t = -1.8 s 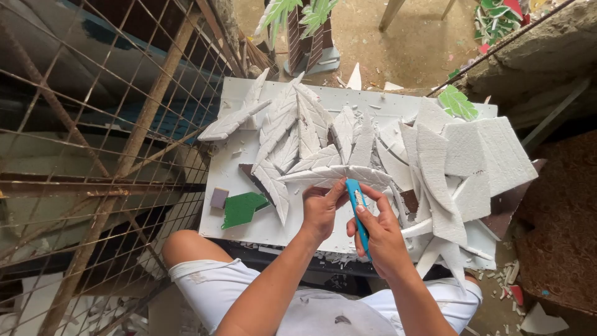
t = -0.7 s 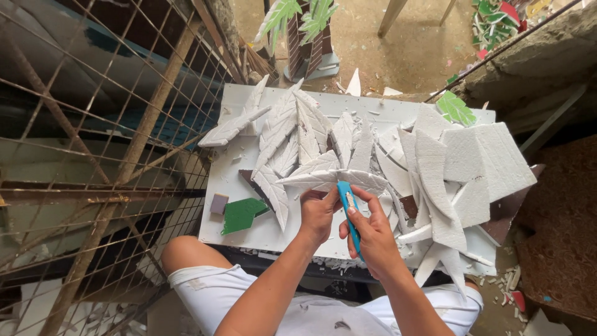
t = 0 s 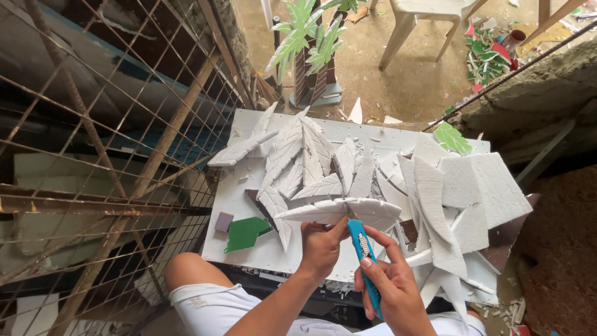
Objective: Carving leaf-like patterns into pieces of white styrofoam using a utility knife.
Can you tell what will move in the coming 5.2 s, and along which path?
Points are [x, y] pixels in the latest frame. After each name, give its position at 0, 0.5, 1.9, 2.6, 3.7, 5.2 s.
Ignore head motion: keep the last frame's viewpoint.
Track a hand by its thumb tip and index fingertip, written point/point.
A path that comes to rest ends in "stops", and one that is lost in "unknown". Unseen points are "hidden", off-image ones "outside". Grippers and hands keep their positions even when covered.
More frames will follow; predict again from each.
blue utility knife: [364, 257] [357, 246] [371, 252] [371, 253] [367, 243] [376, 206]
carved white styrofoam leaf: [342, 211] [342, 210] [324, 217] [323, 215] [327, 208] [320, 190]
left hand: [352, 215]/[353, 224] [353, 215]/[343, 239] [339, 216]/[332, 202] [341, 216]/[334, 202] [345, 210]/[343, 204] [337, 190]/[330, 186]
right hand: [365, 260]/[363, 229] [356, 247]/[354, 220] [371, 258]/[374, 231] [371, 257]/[370, 230] [367, 243]/[366, 219] [379, 202]/[375, 196]

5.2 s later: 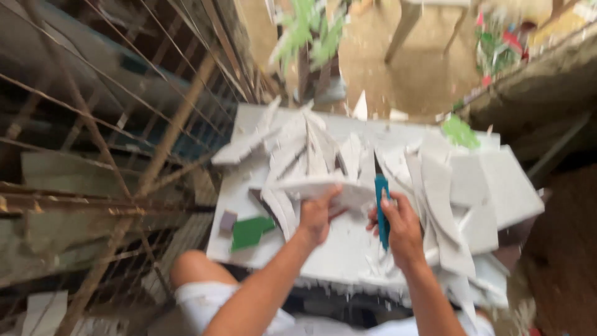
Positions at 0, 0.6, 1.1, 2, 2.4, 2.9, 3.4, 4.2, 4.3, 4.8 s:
blue utility knife: [382, 205] [363, 226] [360, 237] [363, 235] [358, 240] [359, 236] [355, 240] [349, 247] stops
carved white styrofoam leaf: [325, 189] [321, 214] [323, 217] [319, 214] [317, 212] [315, 213] [311, 211] stops
left hand: [342, 188]/[335, 184] [341, 215]/[338, 215] [343, 223]/[341, 219] [339, 218]/[335, 213] [336, 214]/[334, 213] [338, 216]/[338, 217] [338, 216]/[335, 212] [337, 214]/[337, 216] stops
right hand: [385, 201]/[381, 195] [363, 217]/[359, 219] [365, 232]/[360, 229] [369, 229]/[366, 226] [360, 233]/[360, 225] [361, 229]/[360, 222] [358, 232]/[358, 227] [352, 236]/[352, 224] stops

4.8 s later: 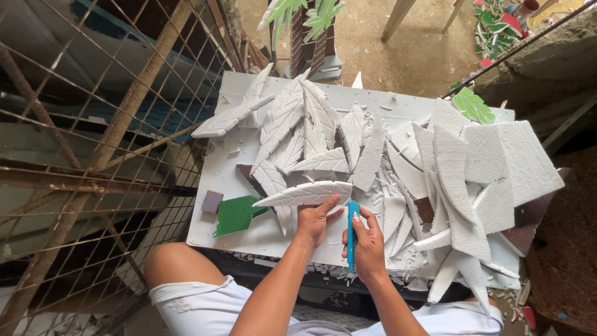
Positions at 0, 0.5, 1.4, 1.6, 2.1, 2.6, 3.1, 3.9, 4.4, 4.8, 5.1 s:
blue utility knife: [353, 231] [349, 226] [348, 231] [347, 230] [347, 230] [345, 225] [345, 228] [359, 223] [366, 204] [389, 202] [401, 201]
carved white styrofoam leaf: [306, 193] [306, 193] [307, 193] [307, 192] [308, 193] [308, 192] [309, 192] [310, 192] [313, 190] [339, 179] [346, 195]
left hand: [339, 196]/[338, 199] [339, 195]/[340, 199] [339, 196]/[339, 198] [339, 196]/[340, 197] [340, 196]/[340, 198] [343, 202]/[333, 191] [343, 200]/[334, 190] [346, 203]/[337, 195] [348, 200]/[341, 197] [304, 183]/[333, 189] [301, 185]/[331, 191]
right hand: [356, 217]/[353, 207] [352, 213]/[349, 206] [350, 218]/[348, 209] [350, 217]/[347, 208] [349, 219]/[346, 209] [347, 213]/[344, 204] [347, 215]/[344, 208] [351, 211]/[357, 208] [349, 200]/[364, 192] [374, 196]/[389, 189] [386, 199]/[394, 188]

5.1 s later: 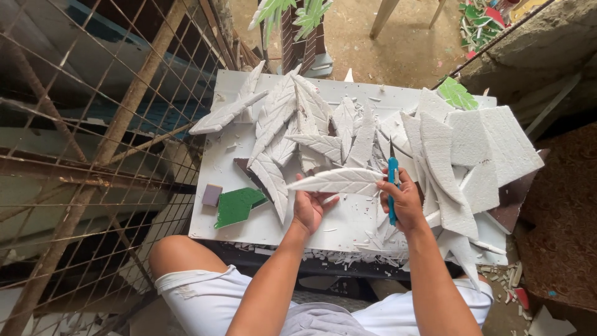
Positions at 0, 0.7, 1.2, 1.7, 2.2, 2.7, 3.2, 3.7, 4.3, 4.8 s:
blue utility knife: [392, 184] [385, 164] [370, 185] [384, 200] [361, 221] [362, 222] [364, 213] [399, 158] [387, 170] [384, 186]
carved white styrofoam leaf: [340, 181] [344, 188] [325, 181] [308, 182] [305, 182] [305, 182] [309, 182] [352, 195] [339, 186] [340, 190]
left hand: [297, 174]/[326, 178] [341, 184]/[340, 185] [346, 193]/[340, 186] [333, 181]/[331, 179] [334, 183]/[332, 181] [335, 183]/[332, 182] [337, 184]/[333, 181] [336, 184]/[340, 181] [340, 185]/[335, 183] [344, 201]/[331, 172]
right hand: [377, 182]/[385, 173] [366, 170]/[374, 170] [354, 199]/[364, 193] [383, 191]/[377, 187] [363, 214]/[360, 203] [363, 214]/[358, 202] [361, 206]/[367, 197] [381, 160]/[390, 148] [367, 175]/[382, 169] [371, 193]/[377, 183]

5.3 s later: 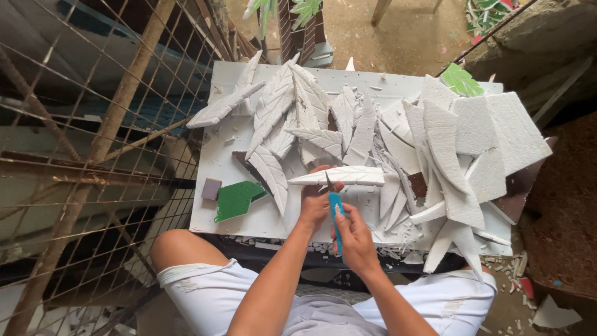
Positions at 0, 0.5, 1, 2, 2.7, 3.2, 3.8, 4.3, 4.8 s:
blue utility knife: [336, 216] [329, 226] [329, 226] [323, 221] [318, 224] [312, 220] [309, 224] [351, 215] [349, 220]
right hand: [338, 215]/[333, 207] [330, 218]/[326, 223] [329, 217]/[325, 224] [325, 213]/[319, 226] [319, 214]/[317, 231] [312, 210]/[310, 226] [309, 213]/[308, 231] [352, 212]/[348, 222] [350, 214]/[345, 225]

